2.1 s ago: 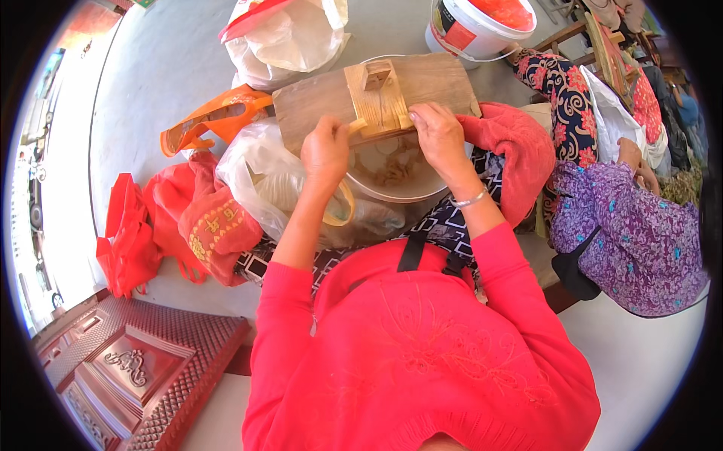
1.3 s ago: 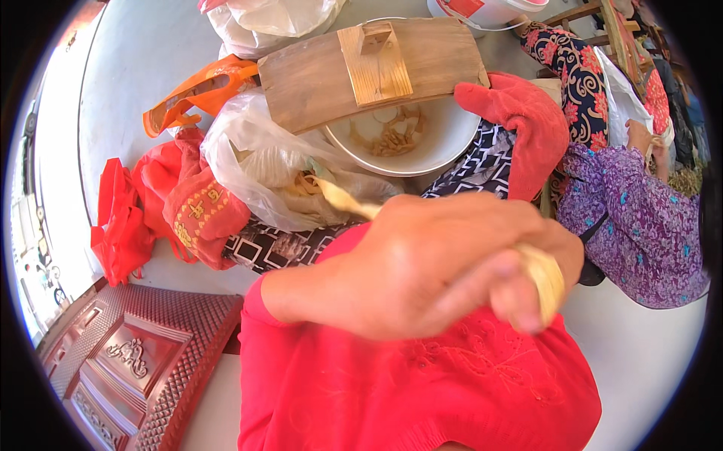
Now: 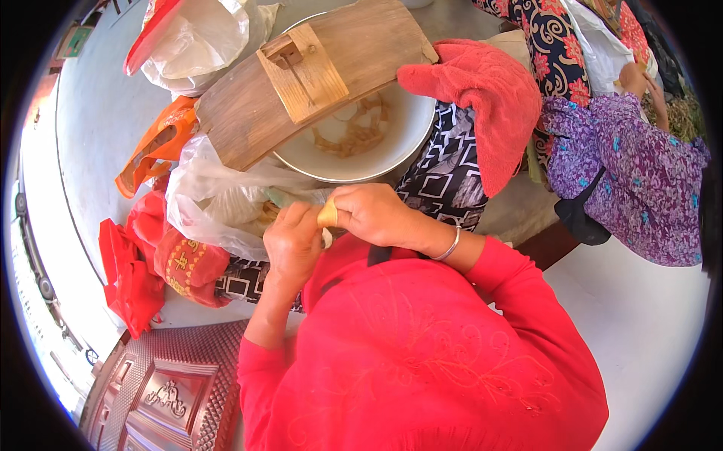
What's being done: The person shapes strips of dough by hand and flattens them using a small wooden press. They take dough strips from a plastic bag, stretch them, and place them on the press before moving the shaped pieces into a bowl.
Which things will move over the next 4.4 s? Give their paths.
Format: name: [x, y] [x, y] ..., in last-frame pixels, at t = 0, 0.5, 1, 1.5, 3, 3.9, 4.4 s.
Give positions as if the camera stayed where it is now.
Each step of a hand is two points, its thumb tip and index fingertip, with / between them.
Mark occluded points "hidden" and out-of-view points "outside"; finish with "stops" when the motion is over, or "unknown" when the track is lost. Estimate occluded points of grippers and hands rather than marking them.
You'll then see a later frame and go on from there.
long yellow dough strip: [328, 213] [337, 185] [333, 174] [337, 180] [365, 223] [345, 221] [344, 162]
left hand: [316, 220]/[321, 210] [339, 192]/[339, 171] [320, 193]/[318, 188] [318, 187]/[320, 195] [343, 243]/[346, 236] [321, 219]/[337, 196] [340, 185]/[343, 177]
right hand: [330, 220]/[335, 215] [342, 187]/[335, 186] [355, 137]/[349, 133] [368, 172]/[386, 174] [364, 191]/[389, 192] [335, 237]/[312, 223] [342, 161]/[348, 156]

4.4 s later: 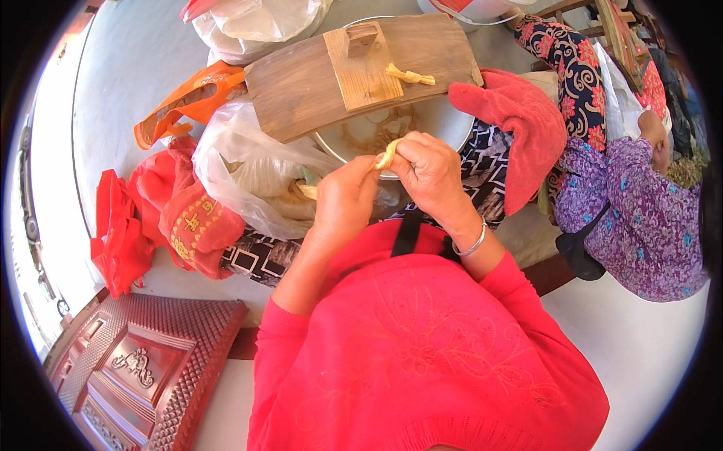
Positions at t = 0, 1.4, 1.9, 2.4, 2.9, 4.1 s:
long yellow dough strip: [387, 156] [380, 132] [361, 82] [355, 145] [334, 238] [357, 196]
left hand: [379, 176]/[382, 170] [370, 135]/[368, 132] [338, 86]/[344, 86] [365, 120]/[366, 119] [453, 316]/[445, 292] [357, 208]/[356, 182]
right hand: [387, 154]/[391, 151] [397, 123]/[391, 124] [393, 77]/[391, 75] [364, 116]/[376, 112] [438, 356]/[417, 356] [352, 199]/[346, 203]

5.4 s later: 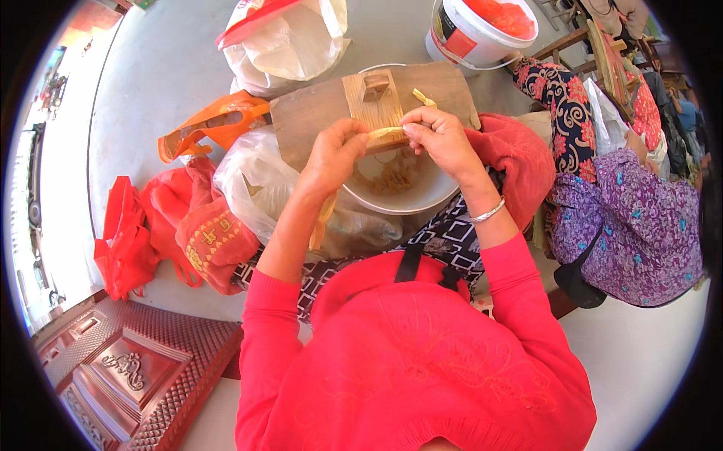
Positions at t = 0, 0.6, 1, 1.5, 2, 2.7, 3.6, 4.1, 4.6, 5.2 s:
long yellow dough strip: [382, 133] [355, 228] [432, 297] [425, 152] [405, 185] [394, 167] [402, 162] [397, 179] [396, 196] [400, 181]
left hand: [364, 139]/[367, 138] [382, 155]/[386, 153] [425, 255]/[432, 247] [424, 179]/[426, 165] [402, 192]/[405, 164] [393, 180]/[392, 164] [407, 179]/[411, 160] [396, 195]/[399, 201] [393, 209]/[390, 186] [391, 195]/[398, 197]
right hand: [405, 128]/[399, 128] [382, 143]/[393, 147] [433, 309]/[410, 309] [424, 148]/[418, 128] [398, 183]/[387, 187] [410, 183]/[395, 181] [405, 156]/[392, 145] [406, 177]/[403, 170] [398, 196]/[384, 198] [406, 169]/[403, 167]

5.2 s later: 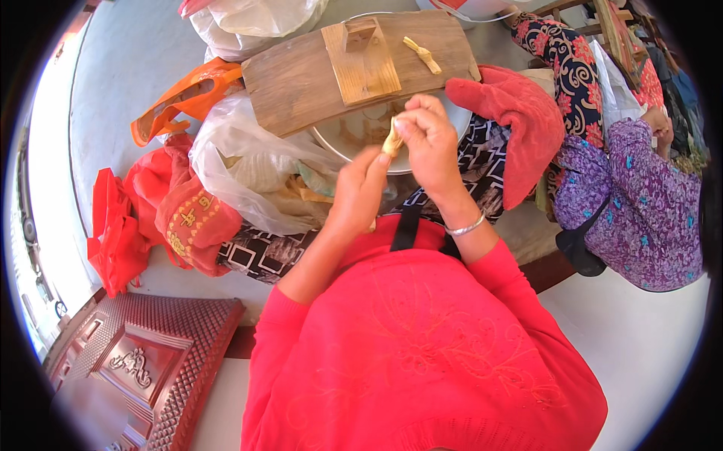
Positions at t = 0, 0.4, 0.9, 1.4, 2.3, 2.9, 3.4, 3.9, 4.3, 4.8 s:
long yellow dough strip: [392, 140] [382, 137] [375, 83] [367, 75] [424, 144] [397, 149] [388, 135] [375, 152] [369, 102] [338, 93]
left hand: [383, 156]/[391, 157] [362, 158]/[359, 152] [347, 90]/[353, 90] [341, 70]/[334, 74] [393, 163]/[411, 143] [377, 156]/[382, 144] [380, 132]/[382, 145] [368, 158]/[366, 152] [348, 107]/[353, 114] [330, 88]/[325, 93]
right hand: [398, 127]/[395, 125] [402, 131]/[398, 125] [411, 84]/[428, 98] [400, 77]/[413, 85] [416, 135]/[387, 129] [388, 145]/[379, 160] [392, 138]/[388, 133] [385, 139]/[380, 126] [398, 96]/[391, 93] [398, 85]/[396, 81]

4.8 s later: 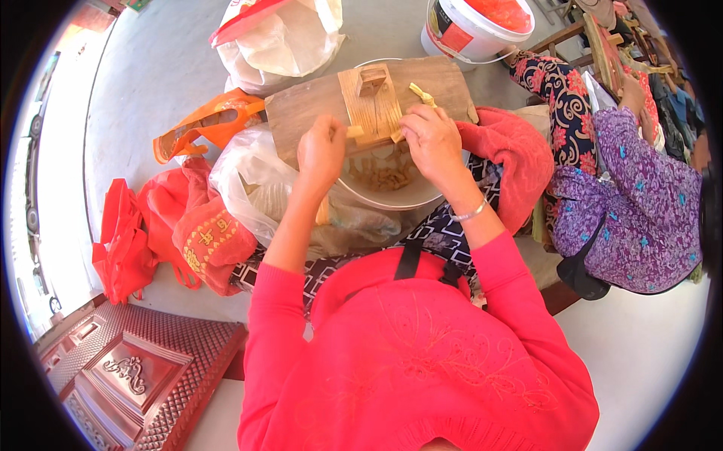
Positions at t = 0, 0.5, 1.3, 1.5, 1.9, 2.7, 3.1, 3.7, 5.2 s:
long yellow dough strip: [351, 132] [394, 231] [407, 176] [405, 184] [401, 174] [381, 127] [356, 124] [405, 175] [392, 180]
left hand: [344, 128]/[339, 132] [379, 175]/[374, 190] [395, 187]/[393, 181] [402, 191]/[398, 182] [392, 181]/[397, 191] [360, 130]/[363, 130] [345, 124]/[340, 127] [368, 162]/[379, 161] [378, 195]/[378, 192]
right hand: [404, 126]/[403, 122] [391, 238]/[386, 240] [399, 174]/[397, 179] [401, 181]/[388, 184] [408, 167]/[405, 163] [403, 118]/[398, 118] [403, 119]/[405, 113] [390, 171]/[370, 175] [413, 165]/[407, 162]

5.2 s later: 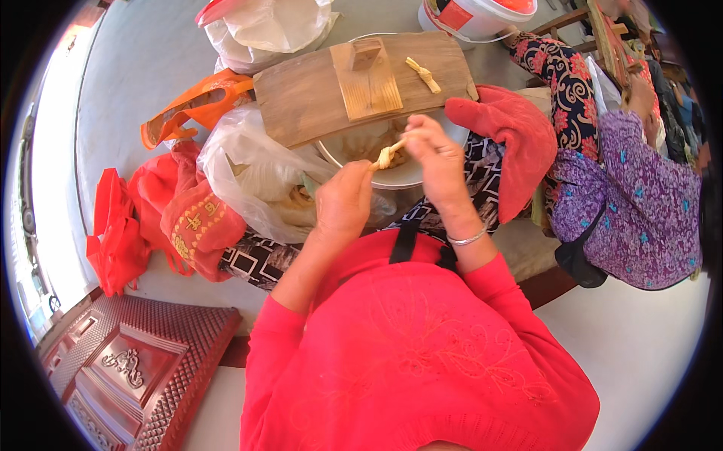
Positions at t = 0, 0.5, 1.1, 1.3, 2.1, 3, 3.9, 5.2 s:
long yellow dough strip: [386, 157] [392, 139] [375, 90] [341, 93] hidden hidden hidden hidden
left hand: [372, 173]/[372, 170] [374, 147]/[375, 141] [352, 88]/[354, 91] [332, 96]/[330, 96] [207, 95]/[202, 95] [201, 104]/[200, 106] [266, 191]/[271, 195] [312, 209]/[312, 199]
right hand: [409, 141]/[402, 138] [417, 138]/[415, 139] [406, 87]/[407, 90] [411, 100]/[412, 105] [397, 135]/[396, 127] [383, 145]/[378, 134] [384, 135]/[383, 126] [374, 241]/[367, 220]

